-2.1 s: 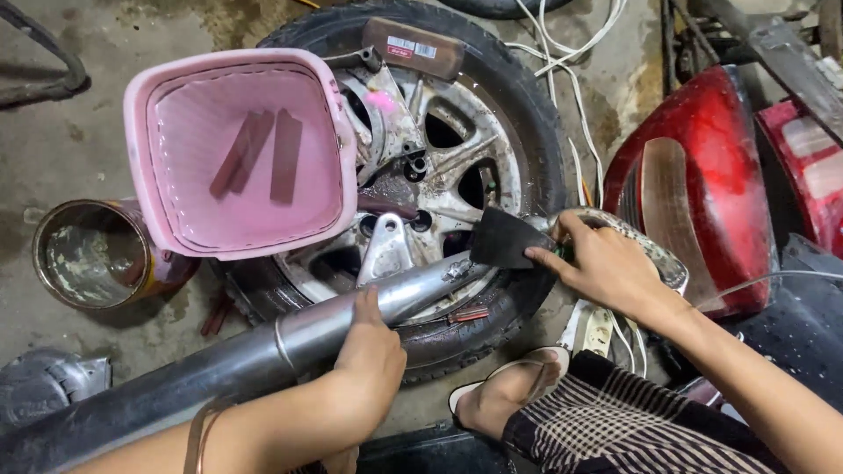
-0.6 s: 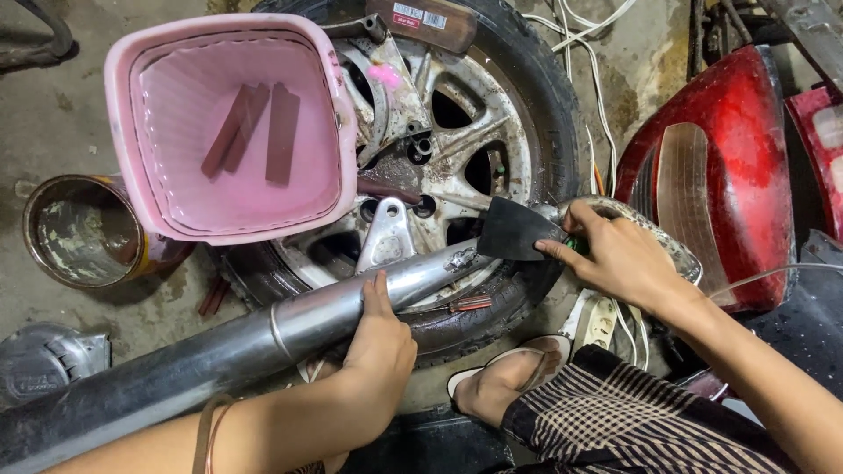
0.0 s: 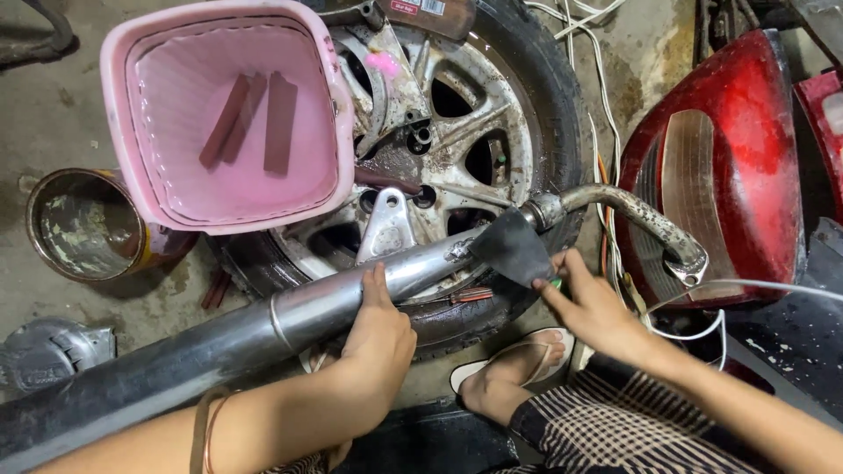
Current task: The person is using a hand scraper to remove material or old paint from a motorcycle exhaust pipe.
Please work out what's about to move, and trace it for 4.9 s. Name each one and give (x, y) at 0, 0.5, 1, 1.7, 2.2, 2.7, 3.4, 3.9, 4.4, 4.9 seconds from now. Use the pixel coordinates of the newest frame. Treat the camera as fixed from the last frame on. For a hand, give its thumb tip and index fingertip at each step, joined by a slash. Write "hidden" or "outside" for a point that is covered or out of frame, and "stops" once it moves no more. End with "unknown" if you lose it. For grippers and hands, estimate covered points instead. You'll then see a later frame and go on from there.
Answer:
green-handled metal scraper: (532, 267) (509, 316) (506, 309) (507, 317) (509, 313) (518, 310) (518, 303) (522, 304) (516, 304) (512, 309)
left hand: (389, 355)/(379, 319) (389, 342)/(380, 309) (387, 333)/(379, 323) (384, 333)/(380, 308) (388, 334)/(382, 309) (388, 337)/(384, 307) (390, 339)/(389, 305) (390, 337)/(386, 315) (394, 334)/(385, 315) (388, 333)/(382, 318)
right hand: (542, 283)/(546, 276) (511, 326)/(507, 323) (504, 309)/(504, 310) (508, 306)/(512, 320) (509, 316)/(508, 317) (519, 313)/(522, 315) (515, 307)/(521, 306) (519, 310)/(521, 307) (513, 310)/(511, 305) (512, 300)/(513, 300)

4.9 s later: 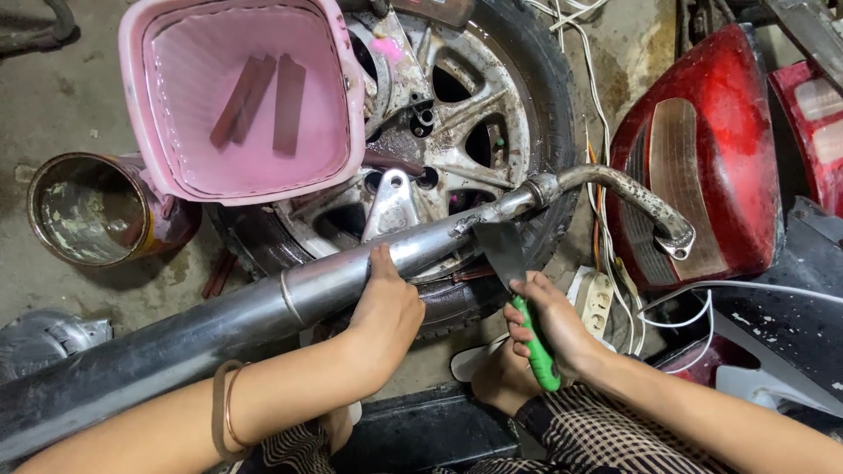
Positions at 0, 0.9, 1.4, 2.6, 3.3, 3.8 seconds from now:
green-handled metal scraper: (515, 290) (523, 281) (507, 292) (614, 239) (655, 316) (646, 313)
left hand: (395, 314)/(389, 300) (390, 315)/(388, 304) (400, 322)/(385, 297) (387, 314)/(371, 276) (374, 333)/(344, 274) (359, 356)/(338, 296)
right hand: (516, 281)/(516, 281) (519, 281)/(519, 280) (503, 283)/(504, 284) (615, 229)/(617, 231) (660, 328)/(650, 307) (653, 345)/(648, 303)

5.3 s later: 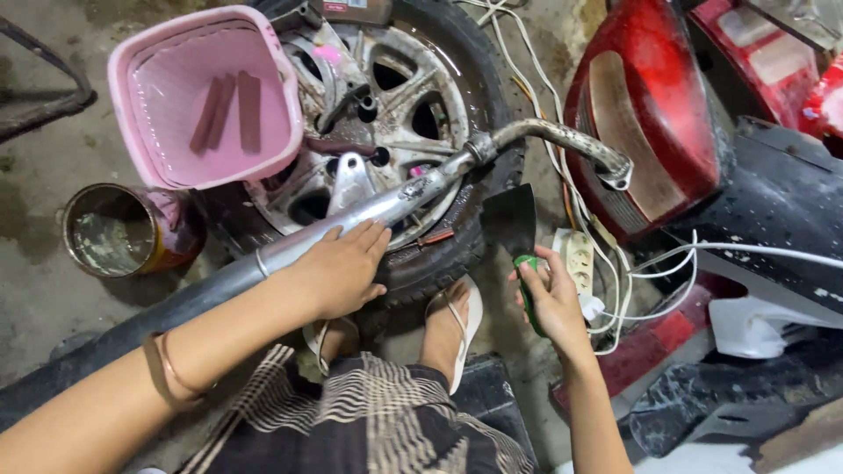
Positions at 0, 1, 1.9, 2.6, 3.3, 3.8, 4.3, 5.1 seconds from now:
green-handled metal scraper: (522, 253) (454, 275) (482, 239) (476, 240) (474, 240) (504, 226) (341, 165) (275, 146)
left hand: (379, 288)/(384, 233) (355, 274)/(350, 214) (352, 240)/(352, 220) (352, 241)/(352, 219) (350, 244)/(351, 221) (350, 244)/(352, 222) (321, 252)/(273, 188) (299, 285)/(252, 226)
right hand: (527, 265)/(528, 251) (476, 305)/(465, 273) (484, 244)/(484, 243) (477, 246)/(481, 244) (475, 247)/(477, 245) (503, 231)/(505, 229) (352, 198)/(363, 165) (283, 147)/(311, 139)

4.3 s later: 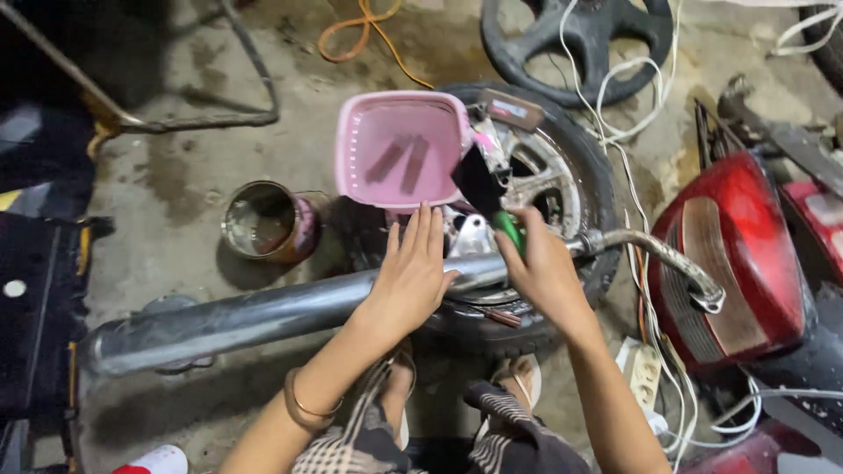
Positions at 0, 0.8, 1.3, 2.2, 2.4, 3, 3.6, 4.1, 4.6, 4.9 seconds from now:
green-handled metal scraper: (495, 211) (429, 184) (481, 194) (572, 287) (571, 304) (577, 300) (590, 311) stops
left hand: (452, 273)/(436, 213) (421, 295)/(401, 237) (444, 290)/(429, 232) (475, 295)/(465, 269) (469, 302)/(461, 266) (471, 303)/(465, 269) stops
right hand: (498, 237)/(510, 215) (438, 186)/(456, 186) (502, 211)/(504, 205) (579, 309)/(581, 304) (574, 327)/(588, 312) (582, 319)/(585, 297) (590, 328)/(595, 306) (605, 327)/(595, 319) (595, 321)/(587, 312) (600, 323)/(591, 316)

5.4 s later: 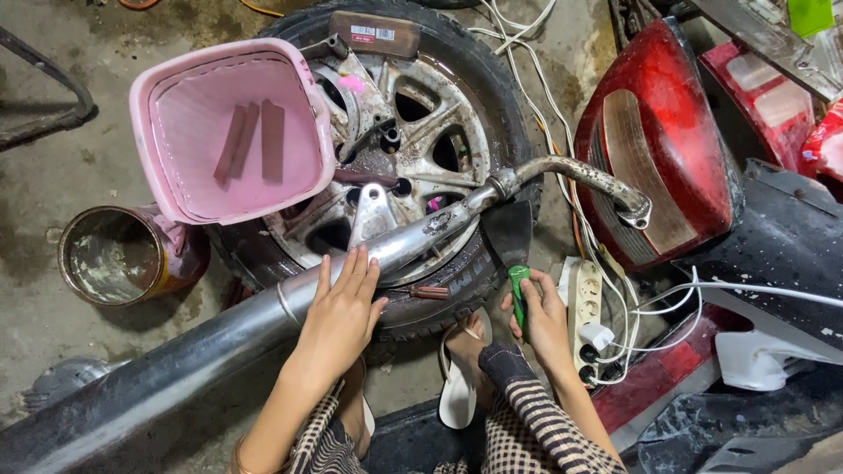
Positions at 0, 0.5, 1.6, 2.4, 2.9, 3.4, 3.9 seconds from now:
green-handled metal scraper: (518, 266) (547, 273) (529, 241) (529, 224) (494, 200) (492, 191) (516, 216)
left hand: (386, 299)/(375, 263) (386, 299)/(375, 263) (367, 288)/(380, 257) (366, 286)/(374, 261) (371, 302)/(369, 263) (366, 308)/(368, 268) (365, 307)/(368, 267)
right hand: (531, 280)/(522, 271) (561, 285)/(547, 275) (529, 258)/(540, 245) (534, 250)/(548, 244) (517, 226)/(517, 200) (518, 227)/(519, 207) (542, 253)/(539, 231)

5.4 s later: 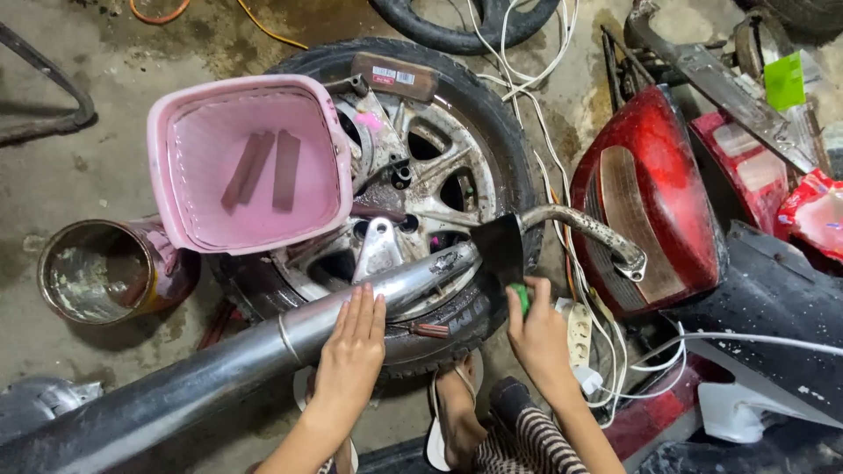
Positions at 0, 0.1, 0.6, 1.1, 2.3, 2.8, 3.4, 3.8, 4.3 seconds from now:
green-handled metal scraper: (511, 278) (506, 279) (511, 279) (507, 277) (518, 247) (514, 254) (513, 255) stops
right hand: (511, 296)/(527, 281) (504, 296)/(521, 282) (511, 295)/(527, 284) (507, 295)/(524, 280) (527, 261)/(541, 254) (522, 269)/(538, 260) (532, 274)/(537, 269) (522, 252)/(529, 261) (529, 279)/(530, 252)

